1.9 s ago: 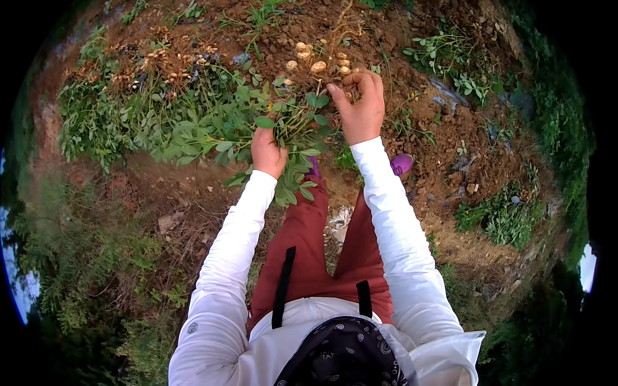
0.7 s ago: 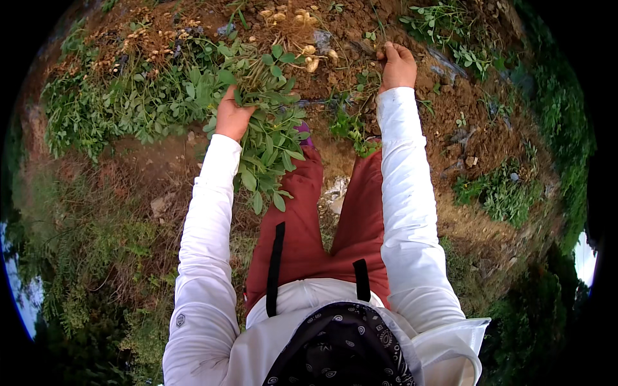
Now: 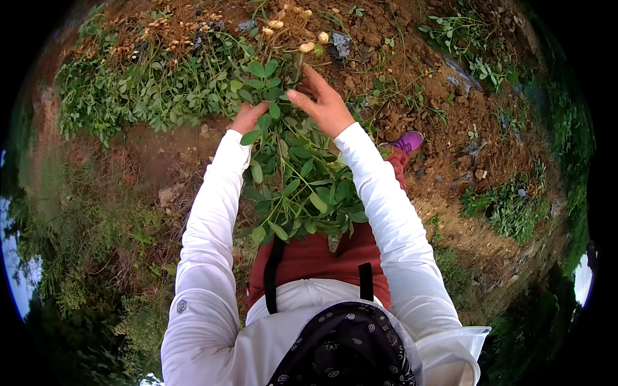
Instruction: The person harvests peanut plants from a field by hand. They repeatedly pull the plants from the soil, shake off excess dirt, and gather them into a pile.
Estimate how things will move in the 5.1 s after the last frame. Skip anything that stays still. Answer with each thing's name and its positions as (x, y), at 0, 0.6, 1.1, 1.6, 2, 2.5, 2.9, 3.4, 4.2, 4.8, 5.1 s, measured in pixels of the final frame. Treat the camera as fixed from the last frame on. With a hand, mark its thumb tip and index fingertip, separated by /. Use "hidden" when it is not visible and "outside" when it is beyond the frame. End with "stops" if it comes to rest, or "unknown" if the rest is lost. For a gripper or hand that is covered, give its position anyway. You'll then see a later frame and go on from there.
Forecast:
leafy peanut plant with pods: (285, 125) (214, 105) (195, 72) (195, 72) (195, 72) hidden hidden hidden hidden hidden hidden
slender peanut plant with pods: (462, 41) (462, 41) (462, 41) (462, 41) (462, 41) (462, 41) (462, 41) (462, 41) (471, 55) (432, 61) (364, 60)
left hand: (270, 96)/(272, 90) (201, 104)/(185, 93) (196, 84)/(174, 76) (259, 75)/(254, 75) (351, 42)/(341, 36) (450, 30)/(442, 12) (470, 40)/(465, 38) (425, 38)/(416, 25) (474, 38)/(461, 31) (434, 47)/(422, 47) (329, 62)/(315, 64)
right hand: (294, 94)/(302, 68) (315, 120)/(323, 106) (311, 126)/(315, 115) (388, 68)/(384, 71) (451, 69)/(449, 68) (460, 94)/(455, 93) (462, 99)/(458, 99) (458, 85)/(453, 85) (486, 89)/(480, 89) (458, 101)/(456, 103) (431, 94)/(434, 93)

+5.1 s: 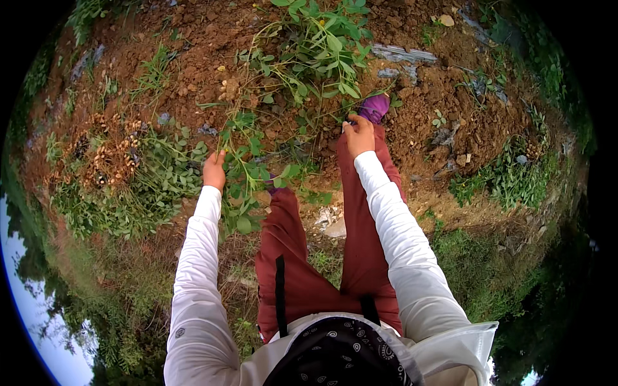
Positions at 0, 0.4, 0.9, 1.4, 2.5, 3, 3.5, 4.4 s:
slender peanut plant with pods: (266, 111) (259, 134) (277, 140) (275, 148) (228, 81) (299, 140) (263, 50) (293, 161)
left hand: (223, 150)/(218, 151) (237, 175)/(234, 176) (245, 168)/(255, 162) (262, 144)/(265, 150) (205, 143)/(143, 114) (291, 165)/(282, 152) (237, 100)/(214, 74) (239, 193)/(241, 183)
right hand: (344, 122)/(350, 115) (240, 61)/(229, 40) (273, 102)/(268, 70) (266, 158)/(278, 138) (199, 103)/(208, 71) (284, 132)/(303, 125) (228, 4)/outside (289, 173)/(296, 154)

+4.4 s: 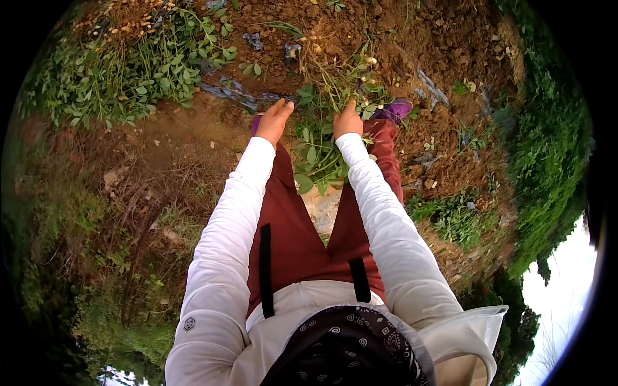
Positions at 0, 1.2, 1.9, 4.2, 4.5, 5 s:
slender peanut plant with pods: (330, 111) (247, 99) (246, 100) (175, 88) (179, 91) (168, 97)
left hand: (294, 104)/(283, 100) (215, 87)/(212, 74) (221, 81)/(217, 70) (181, 83)/(152, 67) (200, 101)/(173, 70) (182, 115)/(156, 84)
right hand: (335, 116)/(351, 104) (222, 165)/(225, 138) (247, 49)/(247, 42) (293, 108)/(300, 88) (221, 59)/(232, 57) (204, 96)/(210, 98)

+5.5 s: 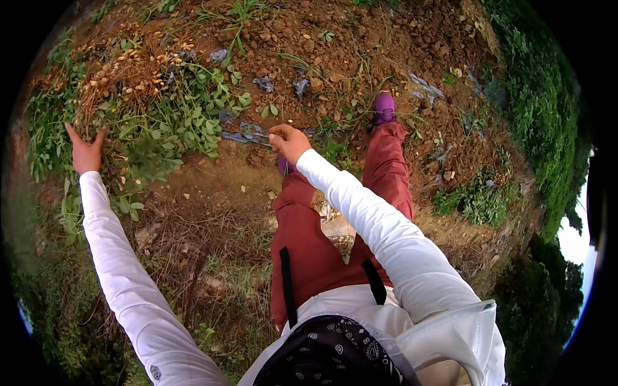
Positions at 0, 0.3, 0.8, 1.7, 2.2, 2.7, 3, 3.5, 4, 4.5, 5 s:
slender peanut plant with pods: (106, 140) (118, 98) (118, 98) hidden hidden hidden hidden hidden hidden hidden hidden
small loose peanut pod: hidden hidden hidden (311, 22) (354, 50) (363, 88) (331, 87) (347, 148) (360, 231) (307, 281) hidden
left hand: (100, 128)/(69, 122) (198, 83)/(180, 70) (310, 41)/(297, 29) (316, 22)/(311, 22) (356, 49)/(353, 47) (361, 87)/(359, 81) (329, 83)/(333, 82) (337, 144)/(332, 142) (352, 236)/(349, 230) (297, 292)/(300, 273) (67, 209)/(60, 190)
right hand: (271, 136)/(273, 131) (304, 126)/(303, 122) (374, 107)/(368, 104) (417, 80)/(407, 80) (405, 84)/(400, 84) (373, 86)/(368, 77) (357, 96)/(355, 78) (355, 168)/(353, 158) (375, 240)/(370, 227) (366, 179)/(363, 162) (383, 164)/(407, 109)

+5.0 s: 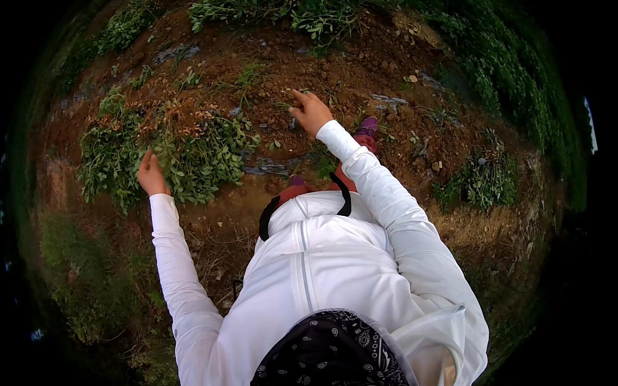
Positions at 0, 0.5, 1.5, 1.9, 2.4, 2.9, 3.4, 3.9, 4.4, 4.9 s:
bushy peanut plant with yellow flowers: (326, 19) (326, 19) (326, 19) (326, 19) (326, 19) (347, 10) (368, 30) (404, 52) (416, 63) (400, 56)
left hand: (152, 155)/(148, 150) (211, 110)/(203, 101) (355, 46)/(349, 44) (349, 28)/(343, 26) (329, 29)/(329, 23) (356, 20)/(352, 21) (386, 46)/(383, 47) (404, 42)/(416, 46) (403, 61)/(412, 64) (396, 46)/(398, 43)
right hand: (291, 109)/(297, 88) (332, 92)/(334, 90) (405, 68)/(405, 68) (393, 57)/(394, 59) (357, 72)/(359, 73) (365, 50)/(363, 54) (375, 54)/(368, 57) (412, 69)/(409, 74) (453, 78)/(450, 77) (421, 82)/(426, 85)

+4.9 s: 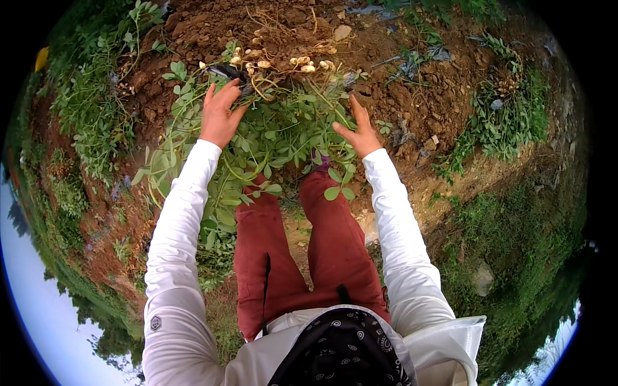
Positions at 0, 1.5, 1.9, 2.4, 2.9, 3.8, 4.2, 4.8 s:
bushy peanut plant with yellow flowers: (266, 121) (257, 291) (258, 286) (258, 268) (243, 247) (272, 221) (250, 230) (247, 247)
left hand: (245, 105)/(243, 95) (223, 286)/(224, 274) (229, 269)/(233, 262) (263, 265)/(252, 252) (247, 244)/(226, 236) (256, 228)/(245, 220) (248, 237)/(230, 234) (236, 256)/(230, 246)
right hand: (333, 125)/(353, 96) (258, 279)/(248, 260) (257, 289)/(241, 274) (255, 254)/(245, 235) (245, 232)/(243, 204) (261, 202)/(258, 193) (255, 212)/(241, 203) (265, 236)/(244, 234)

